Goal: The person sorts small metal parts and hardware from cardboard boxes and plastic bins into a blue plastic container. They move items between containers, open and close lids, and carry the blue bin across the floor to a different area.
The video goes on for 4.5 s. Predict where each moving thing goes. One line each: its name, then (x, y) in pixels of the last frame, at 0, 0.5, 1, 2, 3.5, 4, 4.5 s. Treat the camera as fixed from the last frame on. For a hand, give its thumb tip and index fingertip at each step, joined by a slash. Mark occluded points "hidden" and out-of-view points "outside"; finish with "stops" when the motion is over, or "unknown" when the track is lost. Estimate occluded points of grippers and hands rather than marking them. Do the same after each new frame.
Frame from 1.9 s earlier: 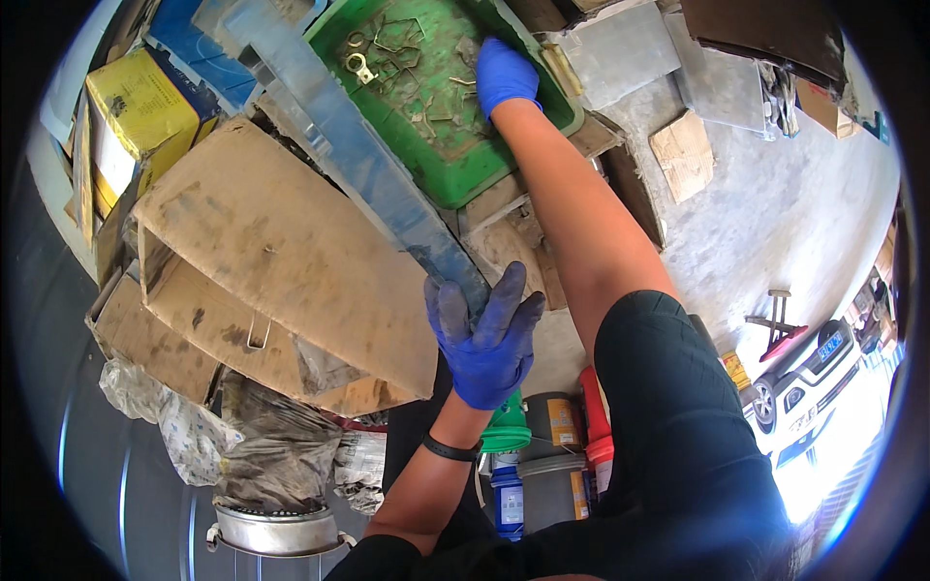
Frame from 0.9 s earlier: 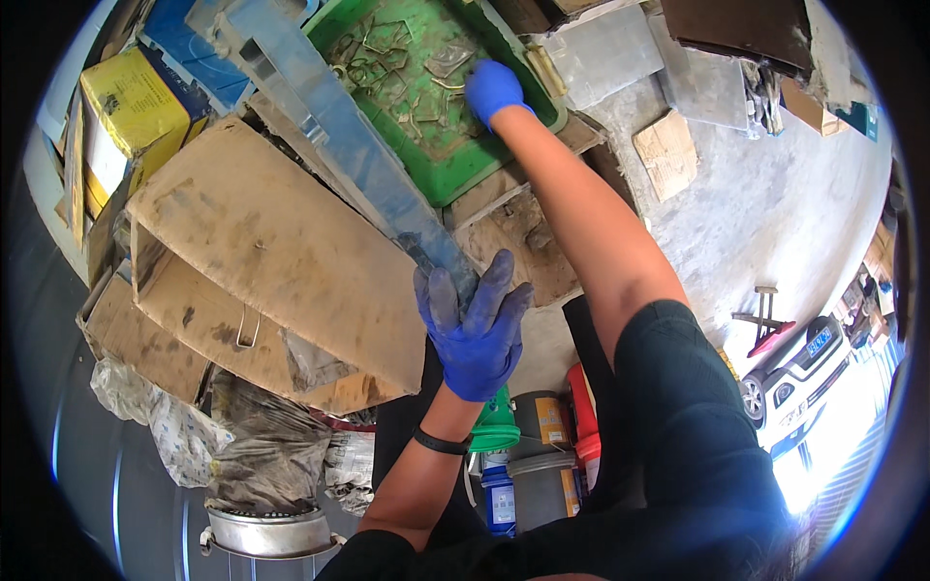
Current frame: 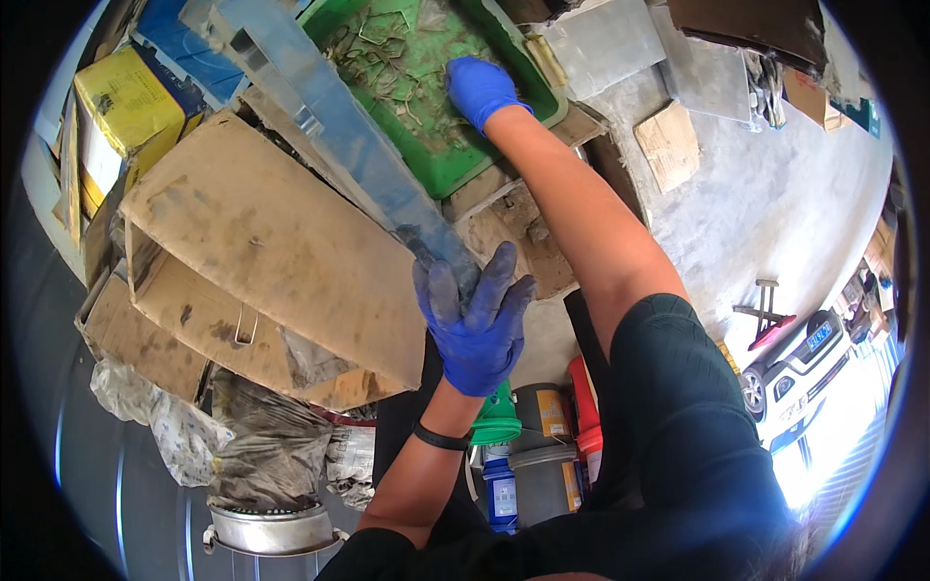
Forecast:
green toolbox with blue-gray lid: (343, 128) (341, 133) (342, 131) (328, 140) (345, 126) (333, 135) (329, 137)
brass ring clamp: (446, 140) (446, 140) (446, 140) hidden (455, 28) hidden hidden
left hand: (520, 292)/(520, 285) (517, 293)/(517, 286) (521, 293)/(521, 287) (511, 301)/(513, 292) (517, 289)/(521, 282) (508, 295)/(511, 288) (501, 298)/(516, 290)
right hand: (457, 80)/(456, 80) (478, 70)/(477, 67) (448, 78)/(448, 71) (390, 85)/(384, 79) (450, 57)/(443, 47) (409, 88)/(411, 81) (441, 68)/(446, 73)

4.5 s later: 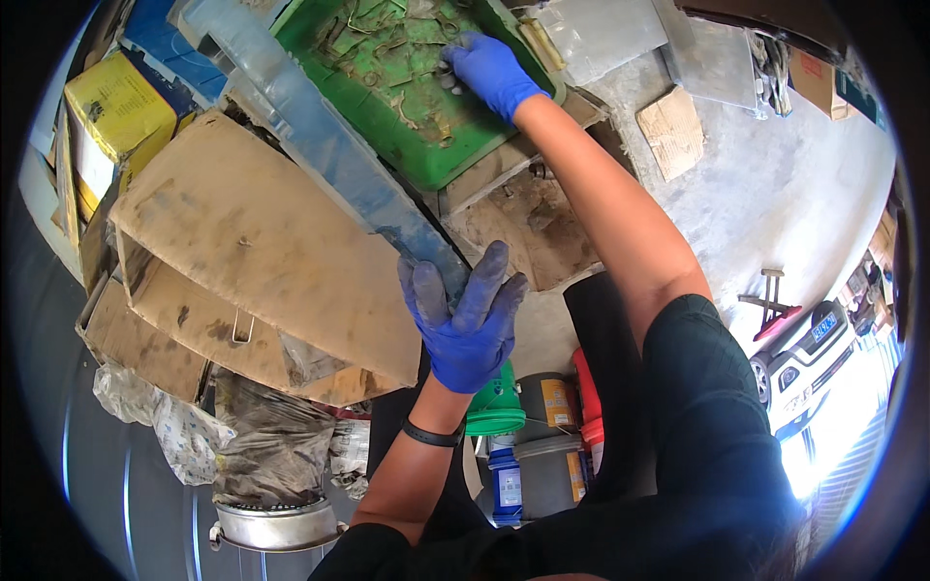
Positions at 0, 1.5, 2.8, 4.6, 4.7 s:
green toolbox with blue-gray lid: (323, 128) (336, 121) (334, 119) (458, 58) (458, 58)
left hand: (503, 292)/(518, 283) (513, 285)/(517, 280) (513, 286)/(514, 284) (581, 267)/(581, 248) (585, 269)/(586, 250)
right hand: (441, 53)/(447, 58) (484, 84)/(482, 79) (429, 119)/(431, 115) (603, 244)/(584, 225) (606, 245)/(589, 225)

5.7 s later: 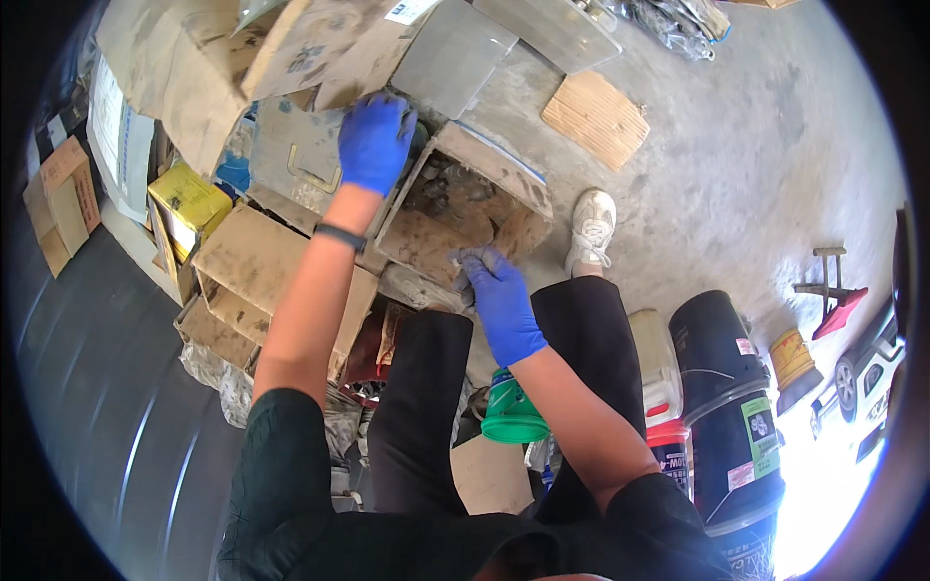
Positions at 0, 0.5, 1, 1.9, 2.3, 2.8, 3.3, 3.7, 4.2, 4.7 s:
small metal clip: (458, 260) (488, 245) (479, 236) (445, 245) (431, 273) (415, 270) hidden hidden hidden hidden
small crumpled plastic bag: hidden hidden (419, 103) (425, 224) (399, 253) (204, 174) hidden hidden hidden hidden
left hand: (413, 114)/(397, 109) (414, 101)/(407, 92) (414, 113)/(404, 103) (450, 272)/(443, 240) (418, 249)/(414, 244) (217, 171)/(214, 169) (206, 161)/(200, 173) (427, 132)/(422, 109) (541, 22)/(547, 23) (525, 41)/(526, 40)
right hand: (468, 257)/(454, 257) (501, 242)/(483, 242) (492, 234)/(475, 230) (450, 251)/(435, 223) (437, 255)/(423, 237) (426, 261)/(409, 242) (416, 277)/(409, 260) (424, 318)/(435, 304) (441, 313)/(450, 302) (438, 321)/(449, 306)

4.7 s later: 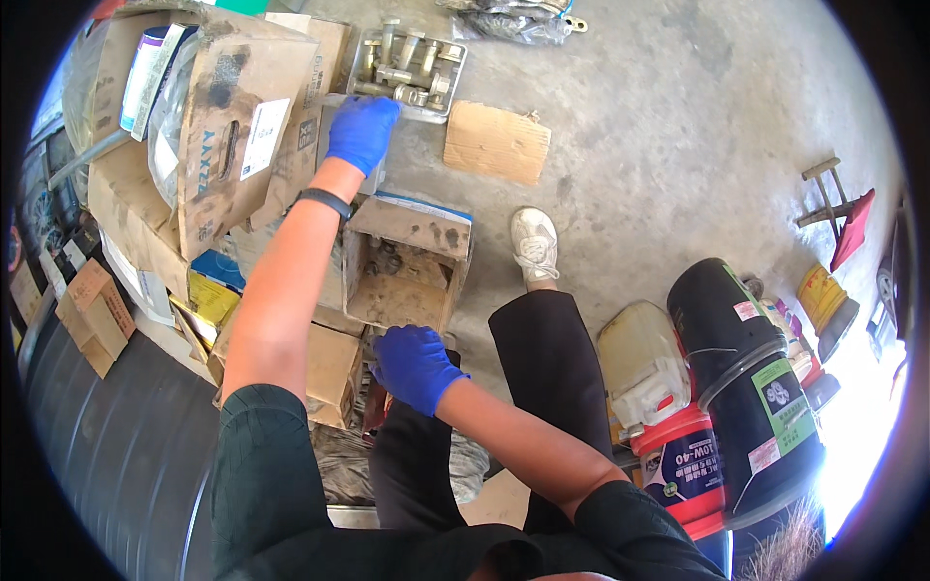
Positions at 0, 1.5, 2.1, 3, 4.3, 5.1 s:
clear plastic organizer case of bolts: (400, 84) (473, 146) stops
long brass flange bolt: (403, 77) (403, 77) (491, 120) hidden (453, 114) (459, 102)
left hand: (390, 114)/(394, 111) (512, 224)/(516, 218) (465, 116)/(468, 112) (501, 106)/(486, 108) (435, 104)/(441, 93) (457, 132)/(456, 132)
right hand: (377, 365)/(387, 352) (395, 405)/(404, 382) (386, 390)/(389, 377) (370, 361)/(355, 353) (384, 385)/(389, 380) (380, 387)/(387, 386)

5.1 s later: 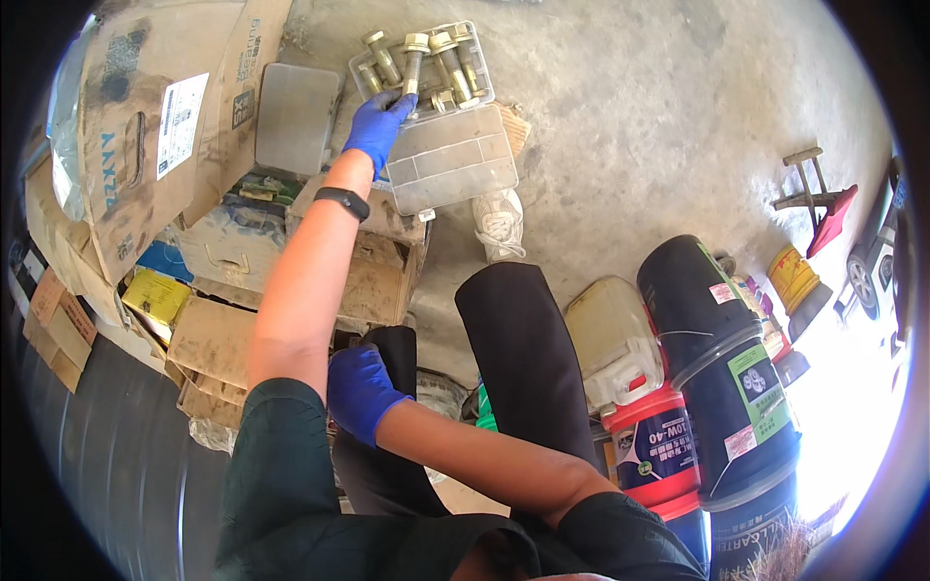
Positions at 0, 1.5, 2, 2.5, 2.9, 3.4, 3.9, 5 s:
clear plastic organizer case of bolts: (436, 116) (436, 116) (436, 116) (436, 116) (436, 116) (436, 116) (436, 116) (424, 79)
long brass flange bolt: (414, 64) (424, 80) (424, 80) (424, 80) (418, 73) (403, 78) (408, 73) (403, 65)
left hand: (412, 97)/(410, 98) (391, 49)/(360, 42) (378, 46)/(362, 33) (402, 74)/(384, 63) (443, 89)/(415, 88) (412, 89)/(387, 79) (416, 79)/(398, 68) (450, 116)/(464, 80)
right hand: (338, 389)/(344, 387) (335, 381)/(338, 379) (340, 392)/(345, 382) (334, 388)/(339, 383) (320, 376)/(321, 373) (335, 388)/(338, 384) (338, 388)/(340, 384) (346, 387)/(350, 383)

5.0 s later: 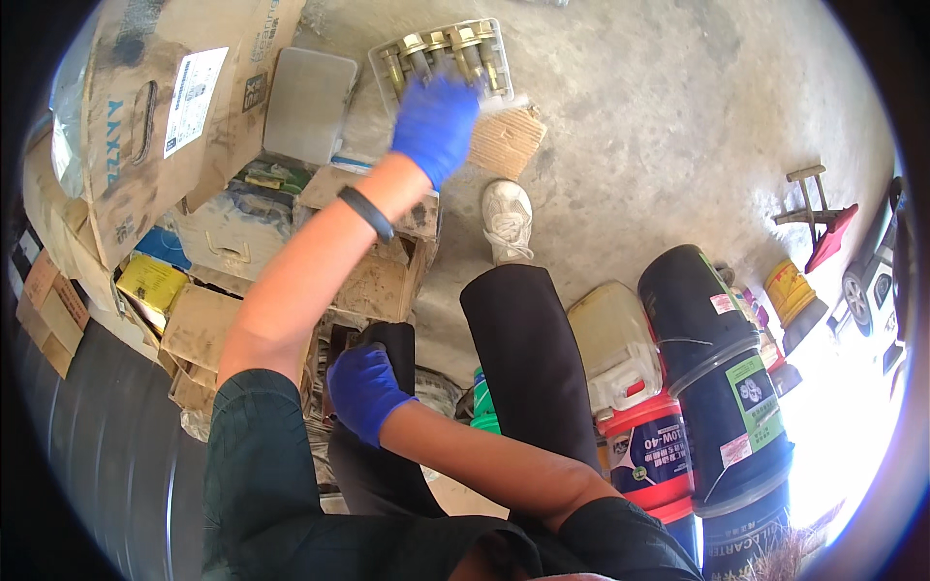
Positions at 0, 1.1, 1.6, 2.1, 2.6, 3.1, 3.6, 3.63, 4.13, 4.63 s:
clear plastic organizer case of bolts: (443, 73) (452, 70) (426, 33) (416, 25) (384, 20) (355, 26) (351, 35) (350, 36) (345, 47) (340, 60)
stained cardboard box with metal sockets: (378, 254) (378, 254) (378, 254) (378, 254) (378, 254) (378, 254) (378, 254) (378, 254) (381, 230) (385, 228)
left hand: (465, 112)/(480, 77) (417, 91)/(397, 86) (374, 27)/(352, 11) (483, 52)/(495, 25) (462, 33)/(461, 25) (411, 38)/outside (286, 222)/(284, 215) (288, 236)/(288, 232) (361, 284)/(367, 283) (371, 285)/(367, 282)
right hand: (346, 386)/(351, 382) (341, 397)/(343, 390) (346, 391)/(352, 387) (339, 379)/(347, 375) (335, 380)/(338, 370) (339, 387)/(345, 377) (356, 389)/(365, 379) (357, 389)/(366, 378) (365, 384)/(374, 369) (364, 381)/(370, 364)

